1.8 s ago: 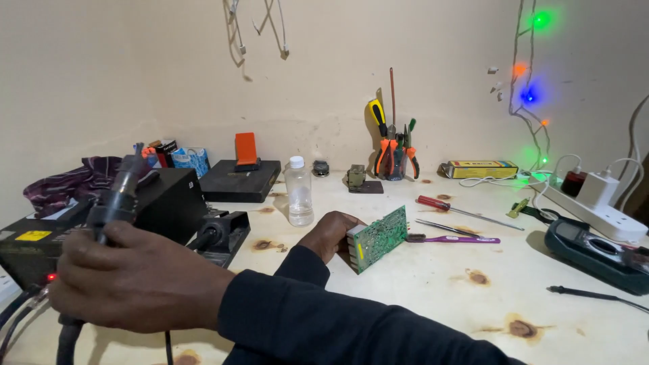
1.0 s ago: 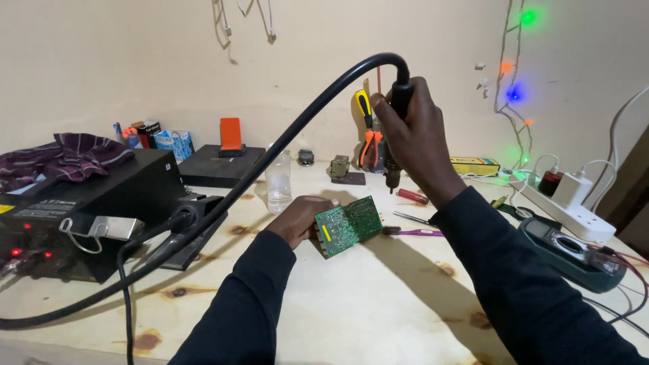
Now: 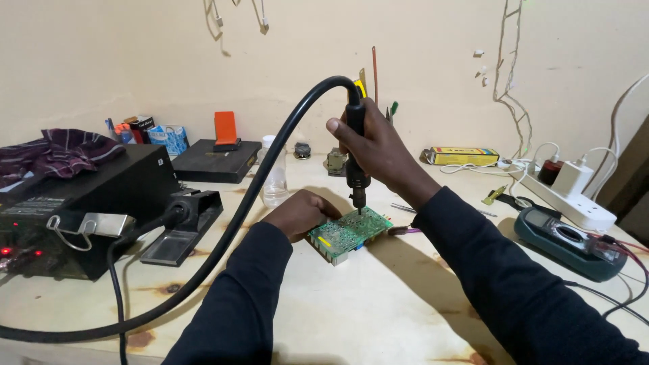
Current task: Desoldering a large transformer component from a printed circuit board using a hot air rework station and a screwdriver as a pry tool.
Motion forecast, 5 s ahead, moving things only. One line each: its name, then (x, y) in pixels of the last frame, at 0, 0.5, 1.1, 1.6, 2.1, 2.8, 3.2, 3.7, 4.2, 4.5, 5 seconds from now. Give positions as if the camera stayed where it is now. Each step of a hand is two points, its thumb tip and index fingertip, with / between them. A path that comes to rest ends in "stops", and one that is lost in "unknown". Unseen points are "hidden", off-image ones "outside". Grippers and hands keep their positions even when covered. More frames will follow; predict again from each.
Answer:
black hot air gun: (356, 154) (348, 159) (327, 142) (304, 142) (274, 173) (276, 183) (278, 183) (283, 181) stops
metal transformer: (336, 161) (336, 161) (336, 161) (336, 161) (336, 161) (336, 161) (336, 161) (335, 159) (360, 171) (372, 199) (363, 213)
left hand: (333, 225)/(347, 220) (324, 178)/(330, 170) (330, 149)/(324, 130) (286, 130)/(286, 122) (228, 140)/(245, 138) (234, 140)/(250, 141) (234, 144)/(252, 145) (243, 143)/(261, 146) (241, 140)/(260, 142) stops
right hand: (332, 121)/(340, 124) (323, 127)/(333, 129) (324, 159)/(325, 139) (322, 155)/(317, 120) (378, 224)/(361, 198) (369, 217)/(367, 193) (347, 169)/(348, 155) (337, 171)/(340, 150) (370, 184)/(360, 152) (383, 217)/(366, 181) (374, 232)/(353, 196)

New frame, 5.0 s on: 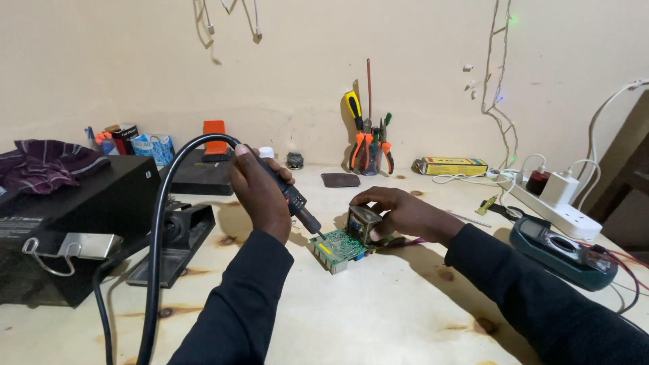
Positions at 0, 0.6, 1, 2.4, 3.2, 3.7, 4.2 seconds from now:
metal tweezers: (418, 224) (418, 224) (410, 210) (405, 197) (400, 177) (381, 192) (373, 202)
right hand: (374, 242)/(351, 206) (414, 204)/(405, 188) (415, 220)/(415, 215) (385, 193)/(387, 191) (395, 177)/(388, 173) (379, 191)/(379, 188) (375, 195)/(374, 194)

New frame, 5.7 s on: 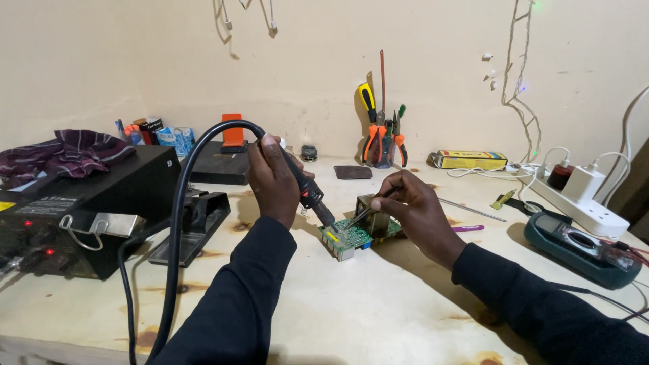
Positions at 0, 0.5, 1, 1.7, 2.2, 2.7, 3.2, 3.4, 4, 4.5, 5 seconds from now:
right hand: (372, 202)/(379, 192) (371, 204)/(377, 194) (370, 205)/(377, 195) (368, 205)/(376, 195) (369, 206)/(376, 197) (368, 207)/(375, 199) (366, 208)/(373, 199) (367, 208)/(374, 198) (364, 210)/(371, 200) (364, 212)/(371, 203) (375, 196)/(379, 192)

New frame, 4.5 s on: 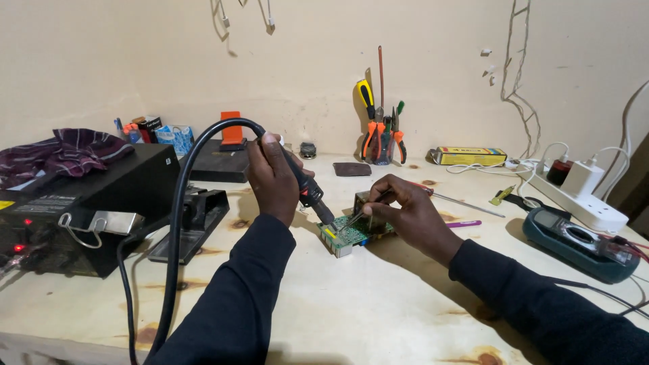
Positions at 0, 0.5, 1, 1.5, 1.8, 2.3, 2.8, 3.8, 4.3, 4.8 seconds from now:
metal tweezers: (364, 211) (376, 196) (441, 184) (429, 203) stops
purple toothbrush: (459, 224) (459, 224) (459, 224) (459, 224) (447, 226) (452, 207) (431, 203) (433, 186) (424, 141) (402, 108)
right hand: (364, 208)/(370, 200) (375, 193)/(378, 188) (444, 181)/(442, 177) (440, 210)/(435, 205) (436, 239)/(425, 229) (441, 214)/(436, 210) (424, 204)/(421, 195) (429, 182)/(424, 180) (421, 148)/(419, 144) (410, 116)/(422, 86)

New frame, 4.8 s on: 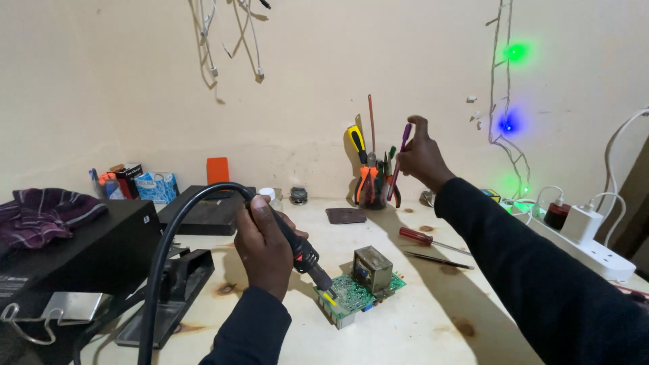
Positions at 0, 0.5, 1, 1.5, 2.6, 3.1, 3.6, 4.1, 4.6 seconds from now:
purple toothbrush: (399, 163) (385, 128) (380, 161) stops
green toothbrush: (390, 156) (390, 156) (393, 156) (395, 155) (420, 204) (420, 247) (406, 238) (404, 248) (403, 248)
right hand: (400, 160)/(410, 131) (395, 126)/(394, 96) (394, 147)/(382, 132) (397, 157)/(391, 144) (445, 160)/(431, 148) (418, 232)/(421, 199) (406, 251)/(399, 237) (406, 261)/(402, 248) (407, 260)/(402, 248)

